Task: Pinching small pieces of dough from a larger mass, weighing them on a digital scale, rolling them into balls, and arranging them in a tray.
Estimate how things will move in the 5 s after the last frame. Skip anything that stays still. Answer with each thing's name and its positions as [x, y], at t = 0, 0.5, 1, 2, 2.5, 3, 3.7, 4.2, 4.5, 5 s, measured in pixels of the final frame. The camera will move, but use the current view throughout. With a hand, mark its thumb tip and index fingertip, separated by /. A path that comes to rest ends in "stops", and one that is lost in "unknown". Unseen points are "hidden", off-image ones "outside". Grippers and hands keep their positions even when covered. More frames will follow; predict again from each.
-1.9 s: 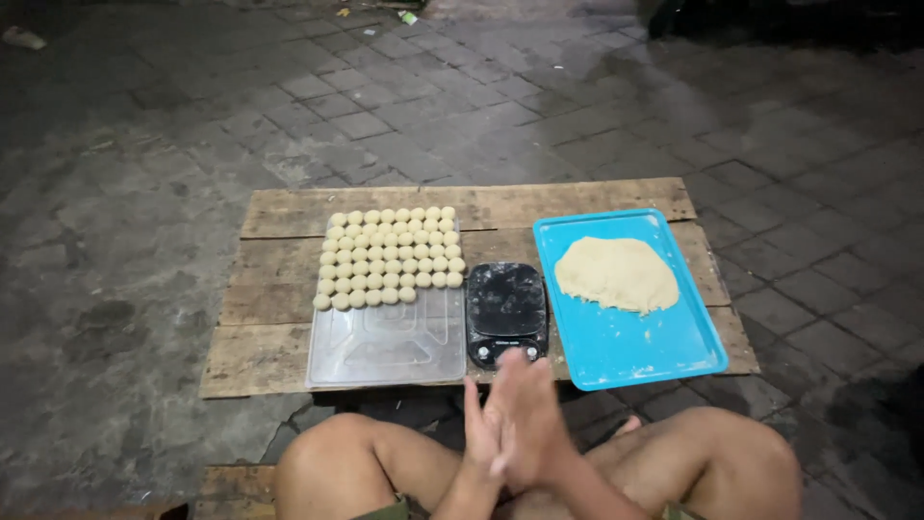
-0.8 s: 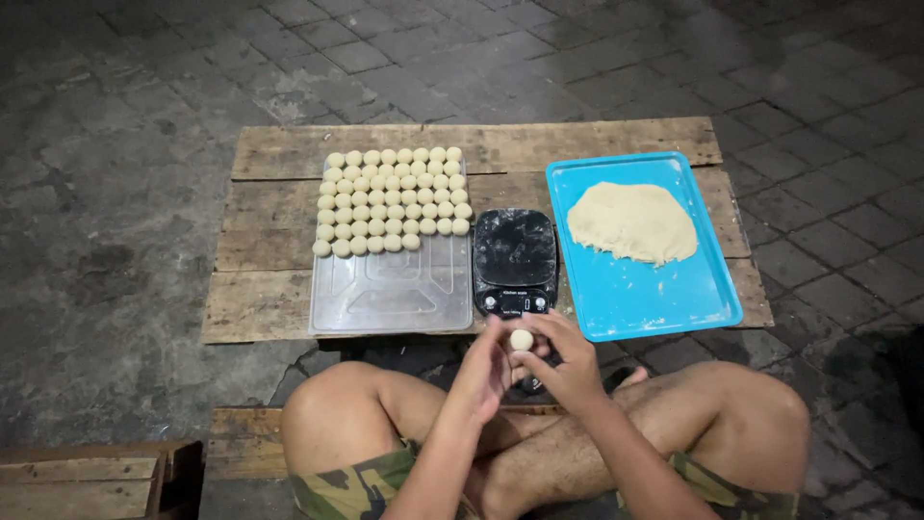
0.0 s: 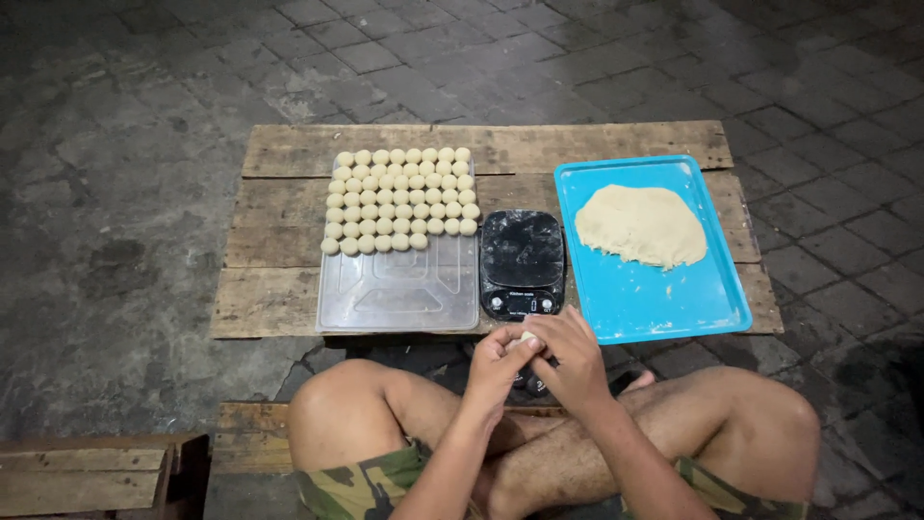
small dough ball: [528, 339] [510, 329] [455, 245] [443, 236] stops
small dough piece: hidden hidden hidden hidden hidden hidden hidden hidden [661, 266] [607, 283]
left hand: [537, 338]/[536, 327] [517, 328]/[513, 316] [322, 298]/[302, 297] [323, 300]/[324, 289] [331, 300]/[332, 289] [576, 348]/[574, 331] [652, 336]/[641, 333] [656, 338]/[642, 336] [653, 341]/[640, 337] [568, 279]/[586, 278]
right hand: [526, 346]/[523, 326] [512, 335]/[506, 316] [441, 254]/[444, 237] [433, 244]/[426, 234] [429, 257]/[429, 225] [702, 281]/[711, 259] [676, 255]/[677, 255] [678, 267]/[679, 262] [663, 272]/[664, 262] [620, 283]/[613, 273]

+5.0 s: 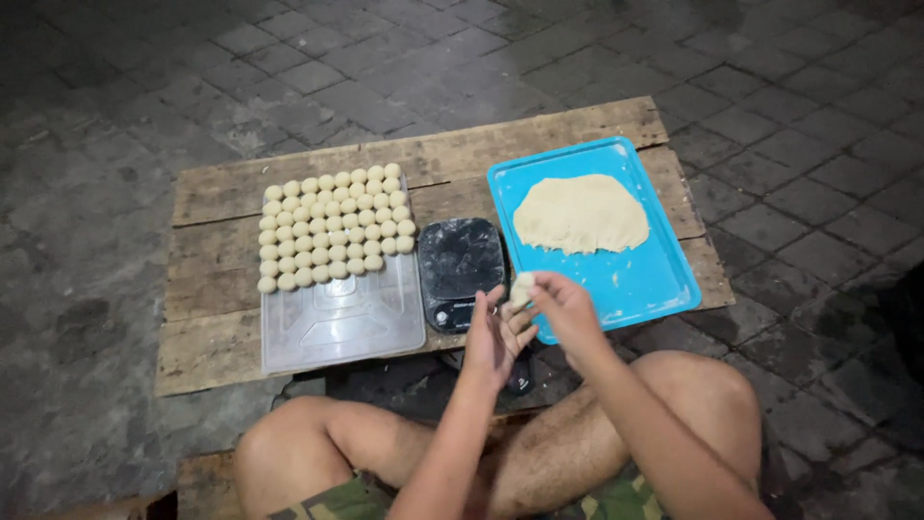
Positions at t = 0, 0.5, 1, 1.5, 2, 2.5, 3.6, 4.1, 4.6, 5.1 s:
small dough piece: [521, 290] [468, 273] [458, 263] [433, 263] [449, 289] [454, 288] [459, 280] stops
left hand: [485, 291]/[505, 287] [465, 276]/[462, 273] [453, 264]/[442, 270] [442, 280]/[434, 278] [438, 292]/[445, 270] [448, 289]/[442, 278] [472, 379]/[460, 375] [476, 381]/[467, 373] [481, 390]/[473, 375] [483, 392]/[476, 374]
right hand: [531, 290]/[525, 279] [541, 264]/[564, 233] [551, 256]/[576, 224] [563, 246]/[583, 219] [547, 255]/[566, 225] [551, 256]/[568, 226] [552, 266]/[557, 252] [541, 248]/[547, 247] [555, 235]/[557, 231] [544, 248]/[547, 245]

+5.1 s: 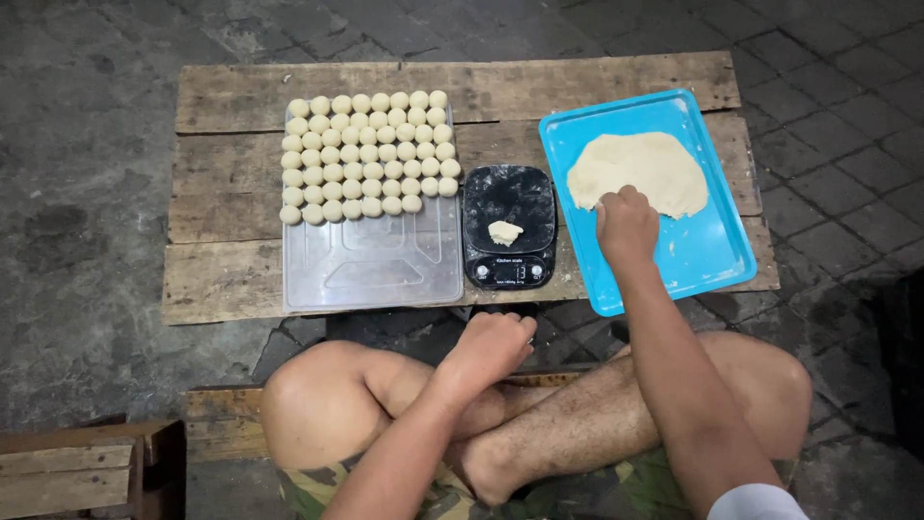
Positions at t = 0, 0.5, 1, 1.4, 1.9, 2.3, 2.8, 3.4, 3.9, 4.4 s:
left hand: [528, 353]/[521, 334] [524, 354]/[526, 331] [521, 358]/[528, 328] [521, 358]/[526, 332] [522, 358]/[525, 333] [526, 357]/[524, 337] [525, 355]/[524, 336] [531, 357]/[526, 339] [591, 321]/[598, 311] [587, 314]/[594, 313]
right hand: [601, 208]/[604, 205] [532, 220]/[527, 214] [505, 234]/[514, 218] [539, 204]/[540, 206] [578, 187]/[570, 191] [652, 194]/[643, 203] [623, 194]/[635, 202] [596, 207]/[603, 198] [590, 209]/[593, 208] [570, 199]/[561, 200]

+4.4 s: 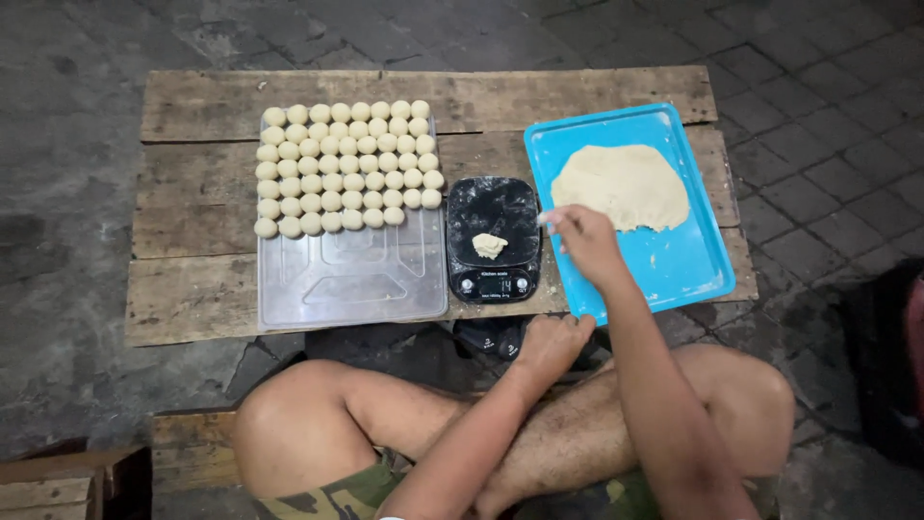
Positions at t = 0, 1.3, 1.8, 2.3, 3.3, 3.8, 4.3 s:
small dough piece: [489, 246] [482, 255] [592, 257] hidden hidden hidden hidden
left hand: [574, 330]/[581, 329] [575, 331]/[573, 341] [585, 328]/[582, 325] [477, 307]/[514, 280] [500, 323]/[533, 312] [535, 330]/[538, 295] [491, 328]/[534, 293]
right hand: [556, 215]/[547, 216] [481, 260]/[484, 244] [598, 215]/[594, 246] [525, 324]/[520, 266] [528, 382]/[564, 280] [550, 346]/[604, 264] [518, 367]/[554, 280]

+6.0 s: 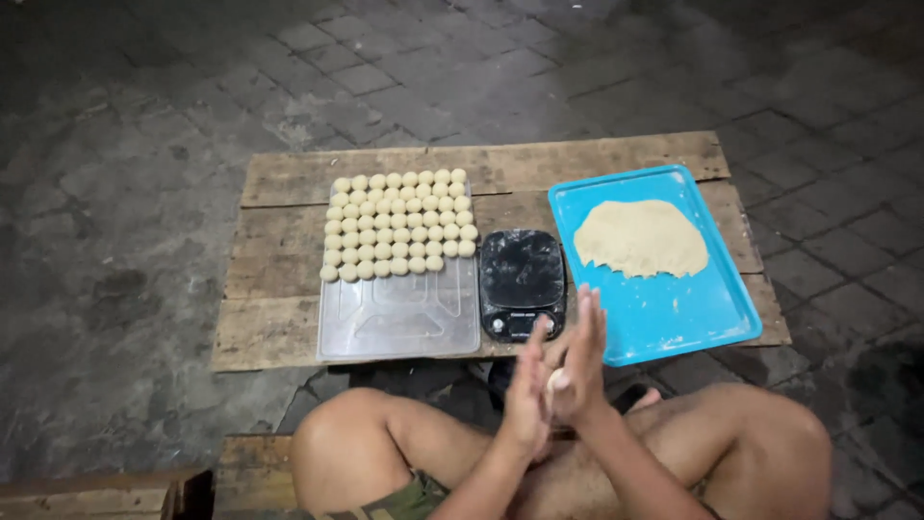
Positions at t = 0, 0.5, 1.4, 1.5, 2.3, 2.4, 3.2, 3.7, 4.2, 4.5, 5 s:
small dough piece: [556, 380] [539, 377] [537, 355] [526, 346] hidden hidden [448, 266] stops
left hand: [524, 349]/[542, 320] [526, 346]/[542, 346] [536, 345]/[538, 348] [531, 343]/[529, 341] [448, 270]/[446, 258] [447, 268]/[443, 259] [547, 355]/[529, 362] [584, 409]/[566, 406] [610, 420]/[595, 416] [660, 387]/[641, 355] [656, 358]/[638, 345]
right hand: [553, 378]/[579, 302] [571, 372]/[585, 302] [530, 365]/[535, 329] [528, 365]/[536, 326] [530, 354]/[531, 323] [529, 354]/[530, 323] [582, 331]/[597, 322] [569, 328]/[580, 314] [584, 317]/[575, 303] [680, 281]/[672, 261] [689, 282]/[690, 260]

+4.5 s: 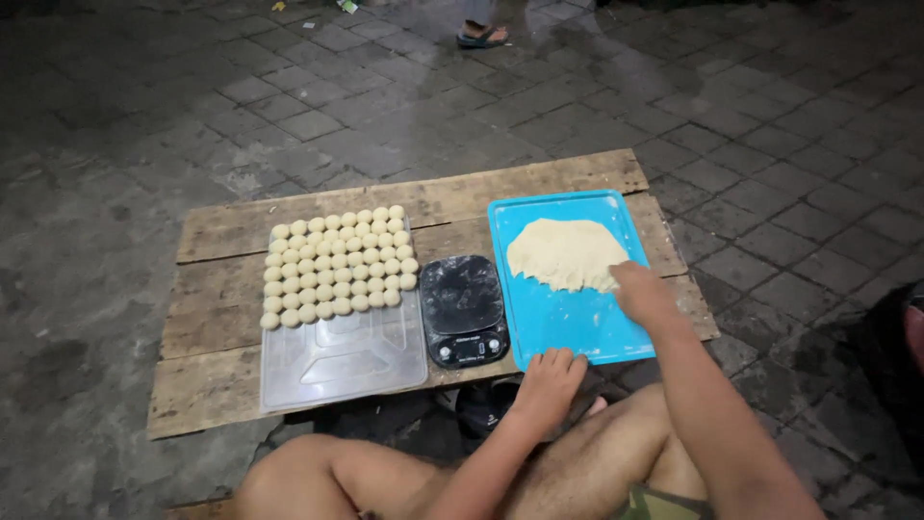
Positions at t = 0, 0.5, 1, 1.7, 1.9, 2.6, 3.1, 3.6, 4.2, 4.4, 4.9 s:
small dough piece: hidden hidden hidden hidden hidden hidden [577, 281] [573, 284] [502, 320] [498, 325] [489, 339]
left hand: [598, 391]/[580, 363] [600, 364]/[582, 353] [599, 364]/[582, 354] [595, 363]/[579, 354] [595, 362]/[578, 354] [593, 363]/[577, 355] [593, 359]/[577, 352] [540, 310]/[554, 306] [499, 328]/[488, 324] [500, 344]/[499, 324] [479, 345]/[487, 337]
right hand: [617, 287]/[609, 268] [626, 287]/[624, 266] [585, 276]/[576, 262] [576, 293]/[570, 275] [579, 286]/[570, 281] [574, 270]/[571, 265] [573, 283]/[571, 276] [591, 278]/[599, 257] [515, 323]/[525, 291] [511, 322]/[515, 299] [500, 341]/[501, 307]

